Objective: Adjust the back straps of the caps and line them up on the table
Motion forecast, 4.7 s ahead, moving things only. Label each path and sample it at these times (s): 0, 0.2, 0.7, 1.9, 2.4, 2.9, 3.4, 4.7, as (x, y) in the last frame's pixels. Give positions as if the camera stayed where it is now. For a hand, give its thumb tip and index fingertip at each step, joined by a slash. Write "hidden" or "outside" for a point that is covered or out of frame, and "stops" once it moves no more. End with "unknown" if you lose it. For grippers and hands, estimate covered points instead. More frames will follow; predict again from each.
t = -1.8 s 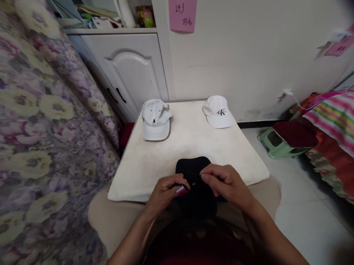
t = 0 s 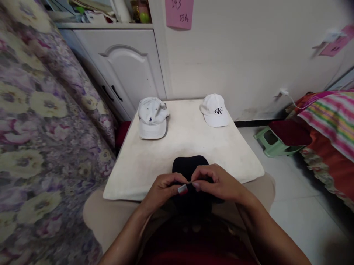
left hand: (185, 187)/(187, 187) (185, 187)/(187, 186) (186, 187)/(187, 187) (190, 186)/(188, 186) (191, 185)/(189, 183) (194, 188)/(191, 187) (196, 193)/(192, 192) (198, 198)/(194, 203)
right hand: (194, 185)/(194, 188) (192, 185)/(193, 187) (192, 187)/(194, 189) (194, 185)/(197, 187) (195, 184)/(196, 186) (196, 186)/(198, 190) (198, 189)/(203, 194) (203, 199)/(205, 202)

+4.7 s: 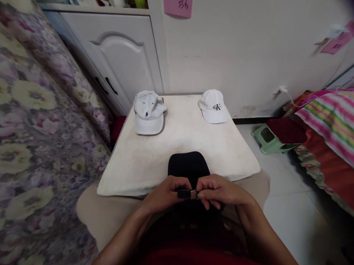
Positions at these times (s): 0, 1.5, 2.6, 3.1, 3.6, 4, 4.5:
left hand: (194, 196)/(190, 200) (192, 188)/(187, 201) (195, 195)/(192, 200) (197, 195)/(191, 200) (198, 194)/(190, 199) (195, 190)/(187, 201) (193, 180)/(190, 198)

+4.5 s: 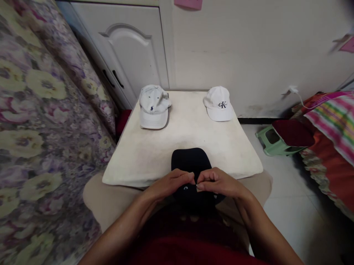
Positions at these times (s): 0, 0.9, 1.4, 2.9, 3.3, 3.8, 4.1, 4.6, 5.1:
left hand: (195, 175)/(192, 191) (199, 188)/(190, 194) (200, 189)/(198, 193) (189, 188)/(190, 188) (188, 187)/(188, 189) (189, 188)/(188, 190) (189, 191)/(188, 190) (188, 192)/(188, 189) (189, 187)/(190, 186)
right hand: (196, 188)/(200, 190) (199, 186)/(203, 188) (196, 187)/(198, 182) (194, 191)/(199, 187) (194, 193)/(198, 190) (194, 184)/(201, 187) (194, 187)/(199, 189) (194, 186)/(197, 187) (198, 183)/(202, 187)

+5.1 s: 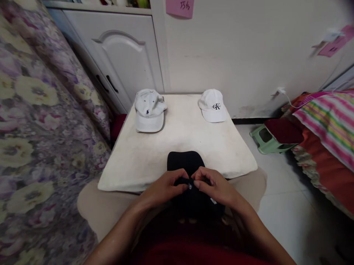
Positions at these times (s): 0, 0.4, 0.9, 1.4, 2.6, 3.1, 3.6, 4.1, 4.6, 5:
left hand: (187, 187)/(188, 186) (190, 196)/(193, 173) (189, 187)/(191, 175) (192, 192)/(190, 182) (192, 190)/(192, 183) (194, 193)/(193, 185) stops

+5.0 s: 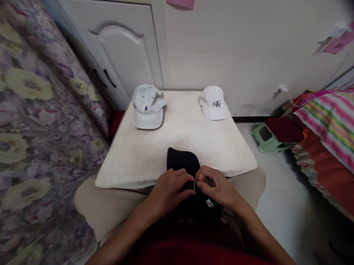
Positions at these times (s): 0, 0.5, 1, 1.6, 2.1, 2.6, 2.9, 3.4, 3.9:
left hand: (195, 191)/(194, 183) (194, 193)/(193, 184) (195, 193)/(194, 183) (194, 196)/(192, 184) (190, 191)/(190, 192) (195, 187)/(192, 194) (191, 182)/(185, 191) (197, 184)/(186, 191) (188, 180)/(182, 185)
right hand: (199, 183)/(203, 186) (197, 182)/(200, 183) (195, 185)/(198, 182) (201, 192)/(200, 191) (197, 189)/(201, 191) (194, 186)/(200, 189) (196, 182)/(200, 186) (197, 179)/(200, 184) (211, 161)/(215, 172)

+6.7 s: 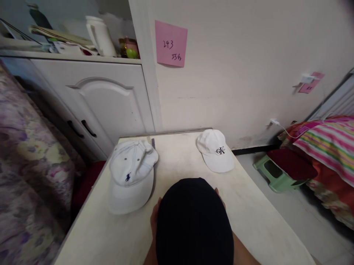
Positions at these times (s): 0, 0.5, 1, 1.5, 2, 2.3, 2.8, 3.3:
dark navy baseball cap: hidden (195, 226) (195, 226) (195, 230) (194, 230) (195, 228) (193, 232) (194, 238)

